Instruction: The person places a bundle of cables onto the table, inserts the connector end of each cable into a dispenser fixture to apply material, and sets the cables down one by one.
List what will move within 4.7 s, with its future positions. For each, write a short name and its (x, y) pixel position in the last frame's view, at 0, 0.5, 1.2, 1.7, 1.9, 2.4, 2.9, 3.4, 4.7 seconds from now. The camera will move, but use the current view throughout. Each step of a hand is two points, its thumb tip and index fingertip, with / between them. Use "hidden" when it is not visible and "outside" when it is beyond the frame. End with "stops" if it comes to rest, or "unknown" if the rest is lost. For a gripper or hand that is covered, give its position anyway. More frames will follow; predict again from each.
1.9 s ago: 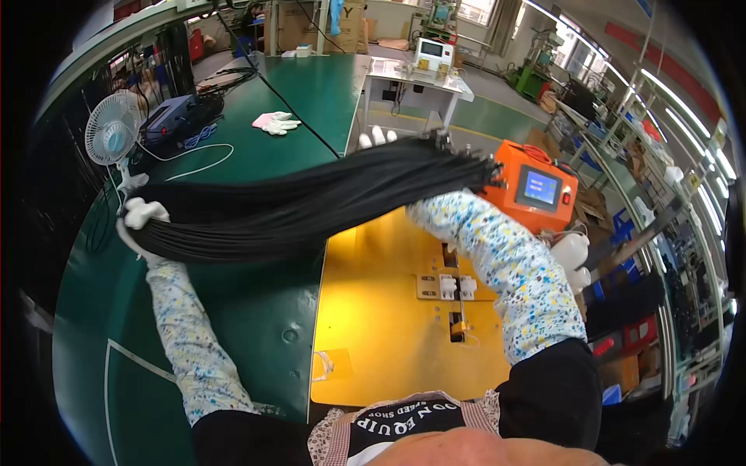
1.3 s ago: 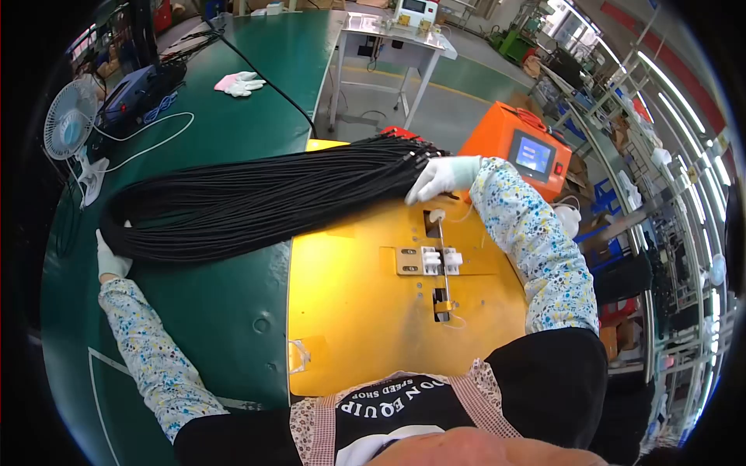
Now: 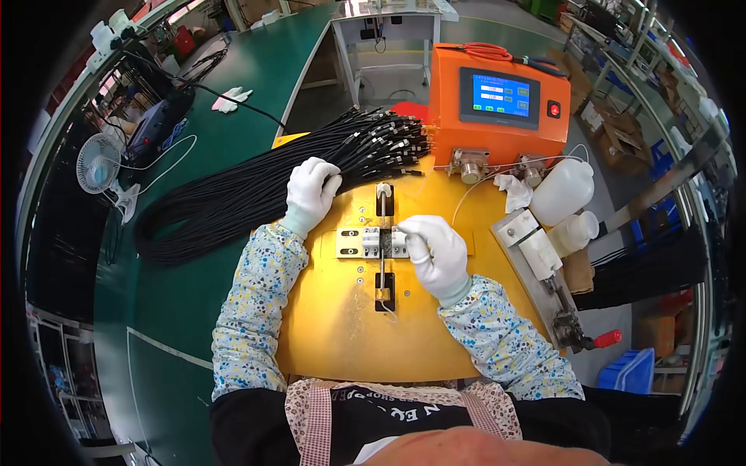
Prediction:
black cable: hidden (326, 201) (340, 214) (338, 227) (341, 240) (339, 242) (345, 258) (339, 260) (325, 333)
left hand: (336, 178)/(335, 173) (323, 199)/(341, 191) (350, 215)/(352, 202) (355, 225)/(360, 214) (367, 239)/(373, 229) (365, 251)/(369, 238) (369, 262)/(371, 262) (365, 267)/(367, 261) (351, 243)/(354, 242)
right hand: (406, 237)/(406, 228) (408, 230)/(411, 220) (425, 211)/(428, 205) (424, 215)/(427, 208) (405, 234)/(412, 202) (375, 253)/(383, 244) (374, 261)/(379, 254) (371, 262)/(378, 253) (360, 250)/(372, 232)

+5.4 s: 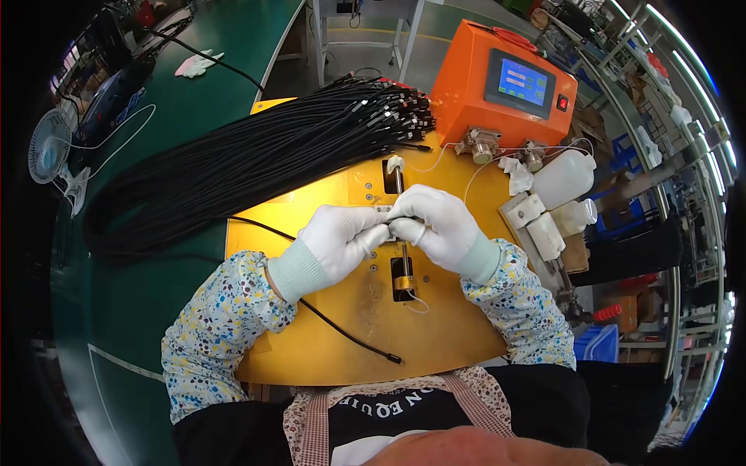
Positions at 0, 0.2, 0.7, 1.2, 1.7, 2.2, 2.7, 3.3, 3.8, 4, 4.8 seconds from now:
black cable: (356, 228) (356, 216) (362, 217) (360, 221) (360, 221) (358, 215) (331, 338) stops
black cable: hidden hidden hidden hidden hidden (389, 169) (384, 232) (366, 250) (359, 267) (352, 315) (345, 345)
left hand: (383, 233)/(387, 227) (377, 218)/(375, 217) (368, 226)/(392, 209) (366, 233)/(386, 213) (365, 229)/(392, 212) (363, 222)/(389, 209) (382, 252)/(400, 233) (396, 256)/(386, 254) (392, 291)/(383, 288) (371, 346)/(365, 316) (365, 223)/(376, 200)
right hand: (394, 226)/(394, 220) (414, 201)/(408, 197) (419, 219)/(422, 216) (390, 141)/(387, 134) (372, 127)/(376, 121) (432, 169)/(414, 152) (410, 240)/(412, 231) (404, 250)/(409, 243) (416, 234)/(417, 227) (400, 138)/(398, 128) (397, 217)/(406, 208)

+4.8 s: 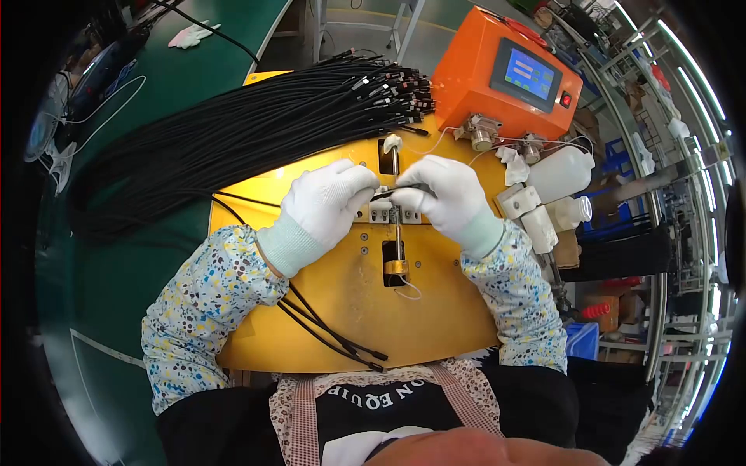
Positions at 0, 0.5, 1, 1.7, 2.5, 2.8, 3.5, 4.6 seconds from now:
black cable: (350, 203) (351, 204) (351, 203) (351, 192) (332, 288) stops
black cable: hidden hidden hidden (378, 99) (363, 216) (363, 222) (364, 206) (354, 203)
left hand: (359, 203)/(372, 179) (354, 207)/(385, 193) (354, 209)/(384, 195) (356, 201)/(379, 188) (374, 219)/(384, 208) (378, 225)/(386, 215) (369, 211)/(380, 193) (355, 211)/(388, 195)
right hand: (394, 198)/(404, 189) (433, 171)/(434, 176) (370, 136)/(375, 130) (403, 96)/(401, 86) (402, 234)/(405, 217) (403, 227)/(402, 218) (412, 209)/(414, 204) (371, 140)/(373, 136)

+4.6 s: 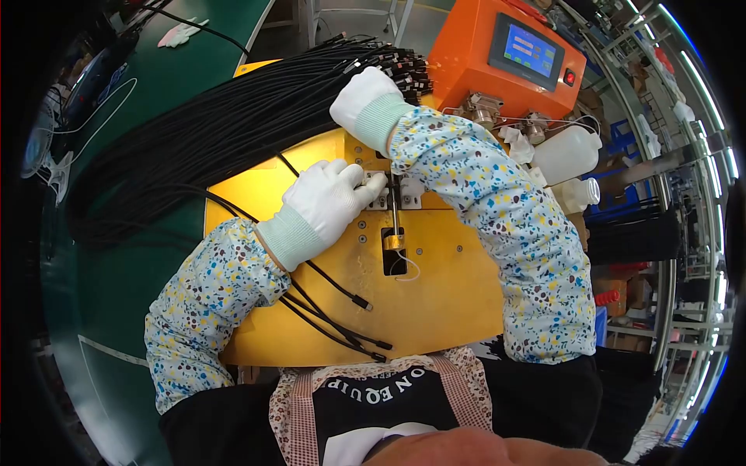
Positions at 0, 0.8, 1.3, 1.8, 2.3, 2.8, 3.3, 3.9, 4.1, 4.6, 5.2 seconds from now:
black cable: (347, 190) (349, 190) (344, 224) (342, 247) (314, 308) stops
black cable: hidden hidden hidden hidden (406, 154) (358, 178) (353, 212) (348, 304) stops
black cable: hidden hidden hidden hidden hidden hidden hidden hidden (351, 117) (331, 183) (344, 189)
left hand: (350, 198)/(383, 180) (351, 192)/(382, 179) (342, 238)/(363, 232) (337, 261)/(339, 237) (348, 220)/(368, 192) (378, 175)/(378, 170) (380, 216)/(382, 208) (380, 264)/(404, 238) (341, 139)/(346, 98) (364, 188)/(363, 184) (367, 191)/(375, 172)
right hand: (365, 123)/(367, 119) (421, 77)/(419, 69) (436, 135)/(423, 125) (423, 179)/(415, 172) (435, 157)/(432, 148) (405, 192)/(410, 177) (397, 214)/(404, 204) (370, 113)/(365, 113) (367, 110)/(365, 103) (374, 186)/(381, 181) (403, 183)/(410, 182)

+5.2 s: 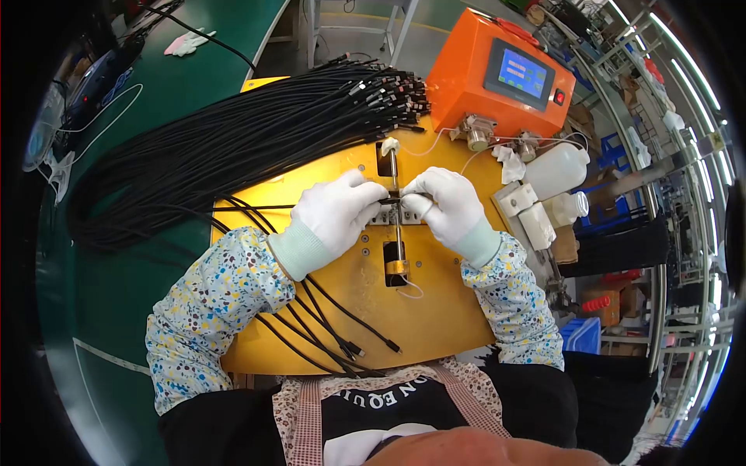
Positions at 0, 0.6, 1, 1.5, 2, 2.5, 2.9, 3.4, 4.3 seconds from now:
black cable: (350, 205) (350, 205) (351, 204) (355, 196) (338, 242) (346, 271) stops
black cable: hidden hidden hidden (399, 125) (383, 195) (368, 212) (363, 226) (349, 263) (364, 266)
left hand: (371, 208)/(379, 190) (355, 214)/(381, 194) (357, 213)/(382, 195) (357, 207)/(381, 192) (405, 264)/(420, 166) (386, 222)/(391, 203) (387, 237)/(384, 233) (371, 293)/(389, 267) (381, 212)/(383, 198)
right hand: (406, 200)/(412, 199) (361, 120)/(367, 110) (367, 101)/(366, 96) (435, 127)/(437, 112) (385, 225)/(376, 214) (411, 214)/(407, 204) (401, 229)/(405, 225) (389, 121)/(386, 114) (408, 203)/(410, 198)

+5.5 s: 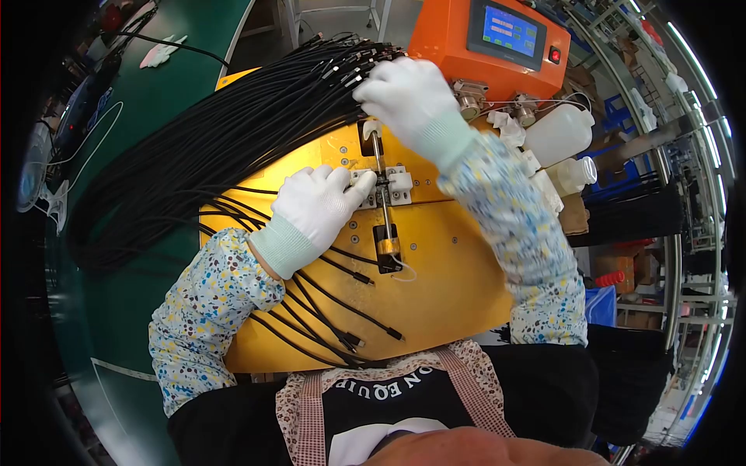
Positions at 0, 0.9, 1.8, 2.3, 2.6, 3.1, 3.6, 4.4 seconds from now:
black cable: (338, 190) (337, 188) (325, 184) (328, 184) (330, 183) (335, 195) (343, 221) (347, 219)
left hand: (341, 201)/(370, 176) (342, 196)/(369, 176) (348, 172)/(359, 187) (351, 187)/(353, 175) (353, 187)/(354, 174) (360, 200)/(359, 186) (372, 230)/(377, 218) (376, 226)/(375, 219)
right hand: (369, 109)/(369, 102) (346, 76)/(352, 64) (388, 136)/(386, 121) (379, 188)/(380, 173) (379, 189)/(381, 172) (377, 199)/(383, 182) (390, 221)/(393, 212) (385, 222)/(395, 211)

